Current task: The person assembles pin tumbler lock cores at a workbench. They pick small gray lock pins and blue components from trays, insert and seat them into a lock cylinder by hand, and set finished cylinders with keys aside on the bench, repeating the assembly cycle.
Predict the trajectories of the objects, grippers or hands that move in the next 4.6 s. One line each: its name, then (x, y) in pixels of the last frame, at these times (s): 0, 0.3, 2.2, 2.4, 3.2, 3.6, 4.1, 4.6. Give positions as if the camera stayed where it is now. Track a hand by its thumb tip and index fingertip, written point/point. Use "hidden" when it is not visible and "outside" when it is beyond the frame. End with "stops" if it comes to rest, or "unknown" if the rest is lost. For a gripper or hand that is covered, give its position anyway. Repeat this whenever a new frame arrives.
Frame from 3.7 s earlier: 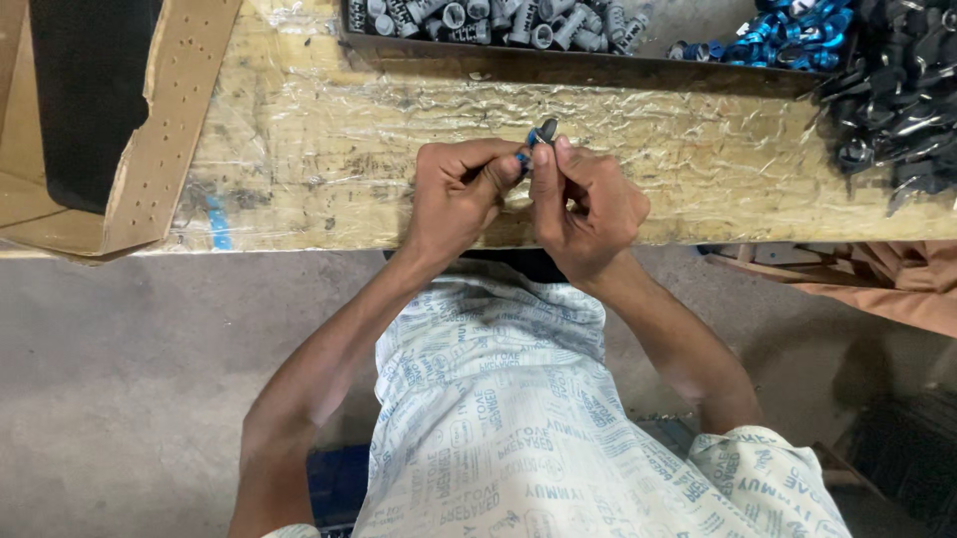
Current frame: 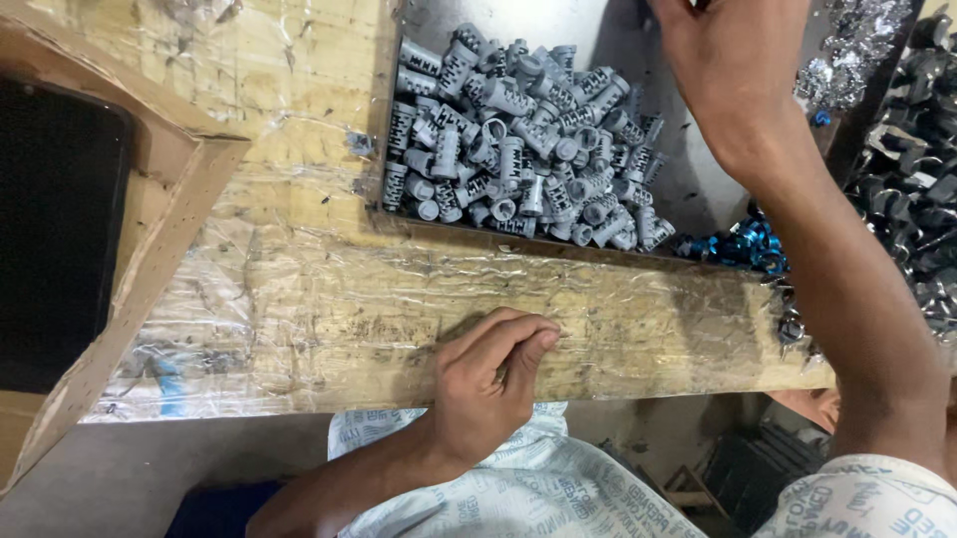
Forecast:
tiny metal lock shutter: hidden hidden (554, 323) (557, 329) (570, 349) (575, 359) (585, 398) (583, 353)
left hand: (549, 330)/(548, 325) (540, 334)/(539, 333) (538, 322)/(541, 331) (527, 306)/(535, 308) (514, 303)/(524, 308) (553, 354)/(570, 349) (564, 386)/(581, 384) (569, 351)/(583, 354)

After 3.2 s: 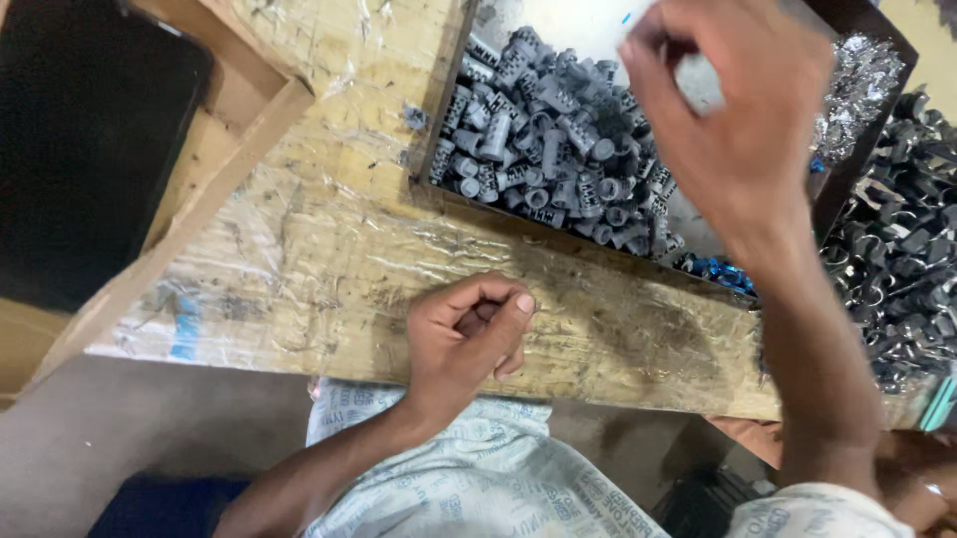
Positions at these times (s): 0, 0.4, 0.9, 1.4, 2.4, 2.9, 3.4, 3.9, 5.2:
gray slotted lock cylinder: hidden hidden hidden hidden hidden (653, 262) (647, 261) (618, 366) (575, 385)
tiny metal lock shutter: (575, 348) (579, 359) (585, 396) (584, 356) (560, 320) (548, 302) (540, 304) (594, 362) hidden
left hand: (524, 300)/(532, 308) (558, 352)/(574, 350) (565, 384)/(580, 384) (571, 352)/(584, 357) (551, 311)/(558, 323) (533, 299)/(542, 311) (528, 302)/(539, 314) (577, 342)/(591, 361) (572, 390)/(569, 388)

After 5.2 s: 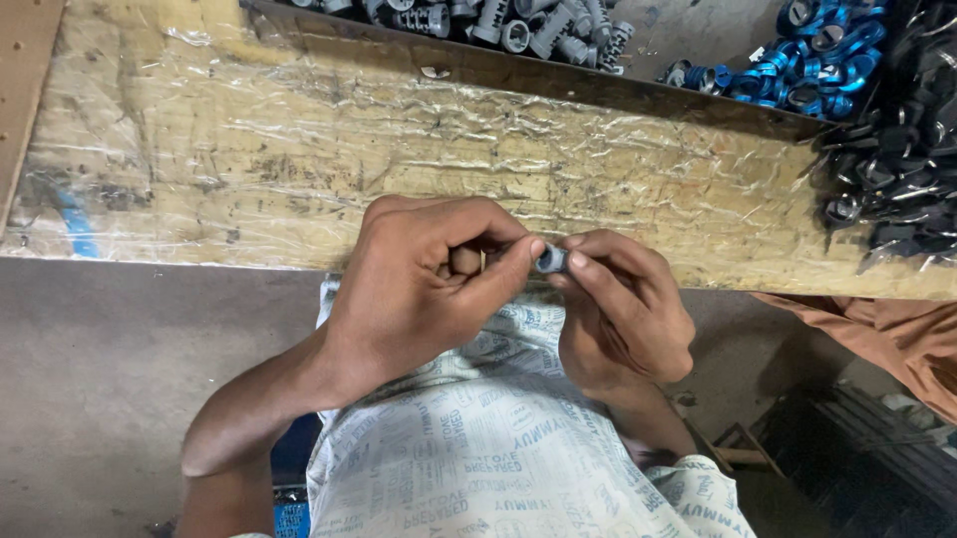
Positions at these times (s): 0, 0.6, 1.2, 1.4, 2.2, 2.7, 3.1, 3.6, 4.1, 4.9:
gray slotted lock cylinder: (550, 259) (520, 252) (479, 194) (483, 195) (473, 186) (543, 304) (511, 284) (469, 258) (461, 229) (507, 283)
blue lock cap: hidden hidden hidden hidden hidden (555, 292) (529, 276) (495, 255) (487, 228) (522, 282)
black-headed keys on a ring: hidden hidden hidden hidden hidden hidden hidden (857, 222) (738, 264) (596, 316)
left hand: (527, 257)/(525, 256) (516, 246)/(519, 231) (473, 195)/(473, 180) (478, 199)/(475, 187) (467, 193)/(471, 179) (534, 308)/(536, 296) (534, 347)/(547, 328) (472, 249)/(480, 236) (476, 231)/(468, 213) (527, 294)/(529, 265)
right hand: (556, 261)/(573, 253) (500, 285)/(525, 266) (703, 88)/(727, 73) (761, 29)/(786, 11) outside (555, 308)/(570, 289) (509, 356)/(544, 331) (812, 233)/(827, 232) (773, 260)/(773, 238) (603, 282)/(607, 294)

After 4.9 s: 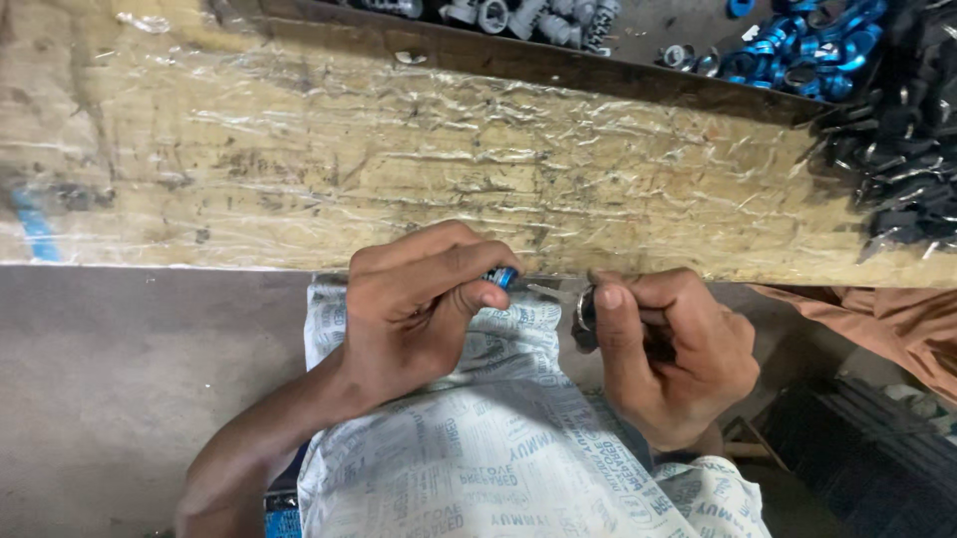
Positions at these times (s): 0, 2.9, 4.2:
gray slotted lock cylinder: (492, 278) (596, 176) (596, 176)
blue lock cap: (507, 276) (621, 177) (621, 177)
black-headed keys on a ring: (588, 311) (642, 192) (642, 192)
left hand: (514, 289)/(515, 259) (542, 270)/(552, 252) (439, 174)/(441, 181)
right hand: (594, 276)/(598, 288) (574, 257)/(574, 243) outside

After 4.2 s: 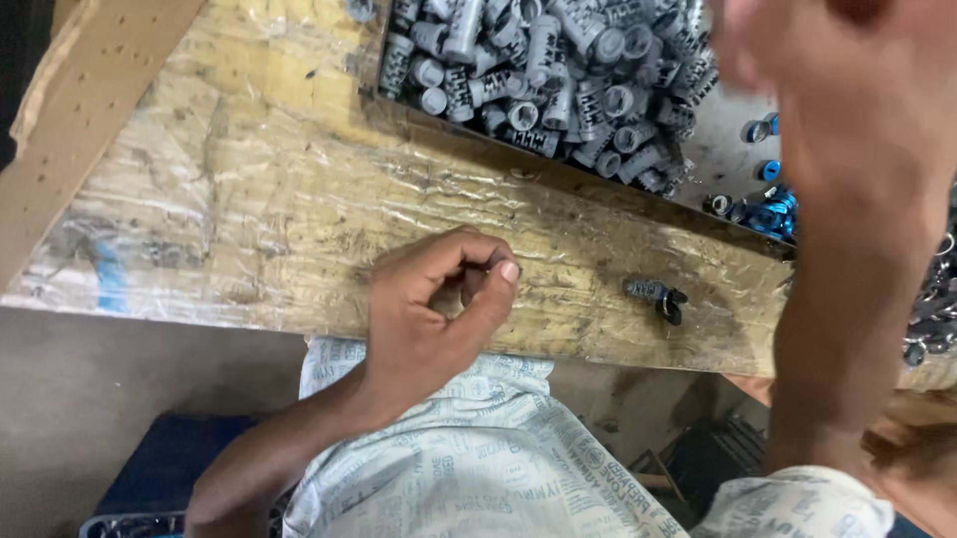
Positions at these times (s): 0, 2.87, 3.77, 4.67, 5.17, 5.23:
gray slotted lock cylinder: hidden hidden hidden (702, 90) (598, 339) (599, 342)
left hand: (512, 268)/(511, 273) (483, 242)/(490, 245) (535, 335)/(549, 327) (517, 291)/(518, 293) (565, 336)/(572, 354) (573, 342)/(578, 361)

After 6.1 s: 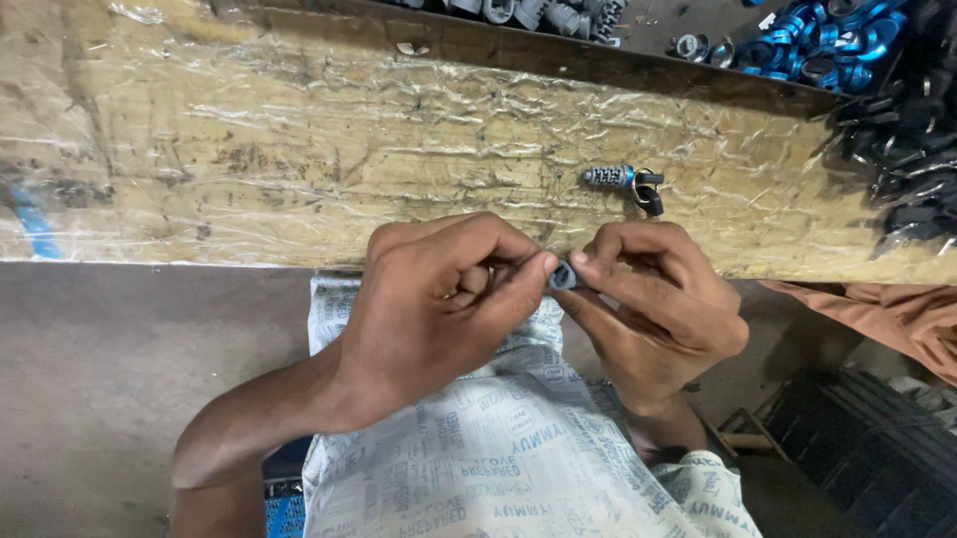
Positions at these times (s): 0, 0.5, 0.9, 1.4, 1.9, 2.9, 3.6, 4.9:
gray slotted lock cylinder: (604, 176) (604, 176) (604, 176) (604, 176) (604, 176) (616, 175) (564, 236) hidden
blue lock cap: (628, 176) (628, 176) (628, 176) (628, 176) (628, 176) (639, 181) (577, 246) hidden
black-headed keys on a ring: (649, 191) (649, 191) (649, 191) (649, 191) (649, 191) (660, 197) (592, 270) hidden
gray slotted lock cylinder: (561, 276) (548, 275) (442, 181) (417, 169) (556, 316) (501, 268) (484, 273) hidden
blue lock cap: hidden hidden hidden hidden (566, 317) (517, 269) (504, 272) hidden
left hand: (542, 273)/(526, 280) (562, 285)/(538, 268) (436, 178)/(435, 161) (416, 173)/(408, 148) (560, 324)/(552, 312) (523, 276)/(526, 253) (511, 287)/(515, 258) (466, 186)/(464, 203)
right hand: (551, 279)/(582, 244) (526, 284)/(562, 260) outside outside (571, 325)/(584, 303) (646, 202)/(691, 161) (584, 278)/(608, 270) outside

